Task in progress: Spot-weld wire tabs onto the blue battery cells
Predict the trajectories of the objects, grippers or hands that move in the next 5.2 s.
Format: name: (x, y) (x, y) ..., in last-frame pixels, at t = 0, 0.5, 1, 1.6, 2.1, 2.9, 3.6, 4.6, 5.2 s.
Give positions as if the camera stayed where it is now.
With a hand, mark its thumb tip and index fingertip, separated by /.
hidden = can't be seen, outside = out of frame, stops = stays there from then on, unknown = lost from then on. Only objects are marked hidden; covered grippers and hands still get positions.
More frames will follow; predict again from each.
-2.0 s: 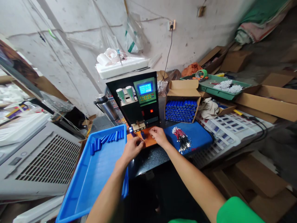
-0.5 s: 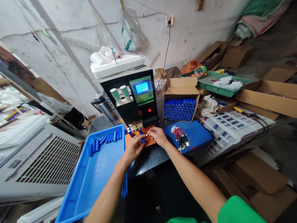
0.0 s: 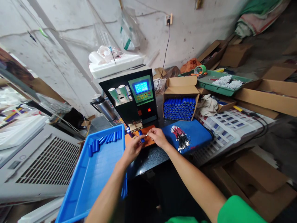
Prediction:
blue battery cell: (142, 139) (143, 139) (143, 138) (137, 134) (137, 134) (141, 136) (139, 134) (137, 133) (140, 134)
thin wire lead with metal tabs: (146, 135) (148, 134) (151, 131) stops
left hand: (143, 143)/(145, 136) (144, 142)/(147, 136) (145, 141)/(147, 134) (141, 135)/(141, 133) (141, 135)/(141, 134) (141, 135)/(140, 132) (138, 133)/(138, 132) (144, 134)/(141, 133) (145, 136)/(142, 133)
right hand: (148, 133)/(148, 135) (150, 132)/(150, 134) (153, 129)/(155, 131) (150, 129)/(152, 132) (150, 129)/(151, 133) (153, 128)/(154, 130) (153, 128)/(153, 131) stops

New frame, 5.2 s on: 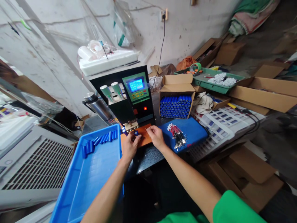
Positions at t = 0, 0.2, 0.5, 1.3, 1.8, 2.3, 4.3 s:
blue battery cell: (136, 134) (135, 134) (135, 134) (134, 135) (134, 135) (134, 135) (161, 119)
thin wire lead with metal tabs: (146, 129) (146, 130) (143, 131) (136, 133) (136, 132) (137, 135) (166, 123)
left hand: (141, 135)/(138, 133) (140, 136)/(138, 132) (140, 135)/(139, 134) (138, 136)/(139, 132) (138, 136)/(138, 132) (138, 136)/(138, 132) (144, 140)/(146, 136)
right hand: (147, 128)/(148, 131) (147, 128)/(148, 131) (143, 129)/(145, 131) (136, 131)/(137, 133) (135, 131)/(137, 133) (136, 131)/(137, 133) (164, 121)/(163, 118)

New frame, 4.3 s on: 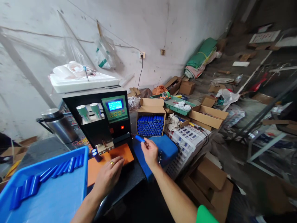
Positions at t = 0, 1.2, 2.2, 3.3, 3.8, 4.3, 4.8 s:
blue battery cell: (140, 139) (153, 116) hidden hidden hidden hidden hidden
thin wire lead with metal tabs: hidden hidden (152, 143) (154, 132) (124, 154) (117, 162) (117, 163)
left hand: (121, 165)/(125, 160) (123, 166)/(126, 163) (124, 165)/(126, 164) (124, 164)/(126, 162) (121, 162)/(122, 164) (117, 163)/(116, 167) (101, 163)/(94, 166)
right hand: (143, 142)/(143, 138) (154, 118)/(151, 115) (154, 143)/(154, 145) (154, 128)/(155, 129) (125, 149)/(126, 151) (118, 161)/(119, 161) (119, 160)/(120, 162)

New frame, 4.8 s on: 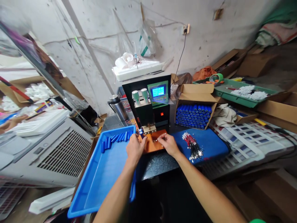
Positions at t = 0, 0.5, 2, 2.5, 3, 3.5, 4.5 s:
blue battery cell: (141, 133) (148, 137) (151, 136) stops
thin wire lead with metal tabs: (157, 140) (158, 138) (153, 134) (153, 134) (154, 133) (155, 136) (158, 136)
left hand: (144, 136)/(139, 137) (151, 138)/(149, 139) (153, 138)/(154, 135) (154, 138)/(154, 134) (154, 138)/(154, 135) (154, 138)/(154, 137) (149, 140)/(149, 140)
right hand: (158, 138)/(159, 140) (159, 135)/(160, 137) (153, 132)/(153, 133) (153, 132)/(153, 133) (154, 133)/(154, 134) (156, 136)/(158, 139) (158, 135)/(160, 138)

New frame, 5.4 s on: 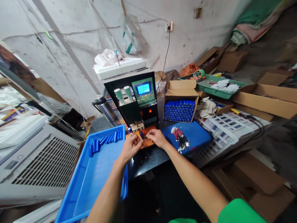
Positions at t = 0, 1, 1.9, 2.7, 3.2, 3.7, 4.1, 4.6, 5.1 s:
thin wire lead with metal tabs: (145, 138) (148, 135) (149, 131) (145, 130) (143, 132) (143, 132) (143, 132) (143, 132) (144, 135)
left hand: (143, 141)/(141, 143) (142, 143)/(147, 138) (145, 140)/(145, 136) stops
right hand: (146, 135)/(147, 137) (149, 132)/(150, 134) (151, 129)/(152, 132) (147, 129)/(148, 132) (142, 130)/(143, 133) (142, 131)/(143, 133) (143, 131)/(143, 133) (142, 131)/(143, 133) (143, 135)/(143, 137)

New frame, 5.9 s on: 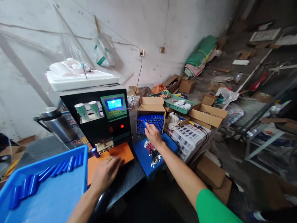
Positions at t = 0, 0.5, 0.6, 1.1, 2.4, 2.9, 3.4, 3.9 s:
blue battery cell: (147, 125) (152, 116) (152, 116) hidden hidden hidden hidden hidden
thin wire lead with metal tabs: hidden hidden hidden hidden hidden hidden (153, 142) (156, 131)
right hand: (146, 129)/(144, 123) (152, 119)/(150, 117) (152, 119)/(151, 117) (151, 125)/(150, 123) (148, 122)/(147, 116) (151, 133)/(151, 133) (154, 141)/(155, 142) (156, 125)/(157, 127)

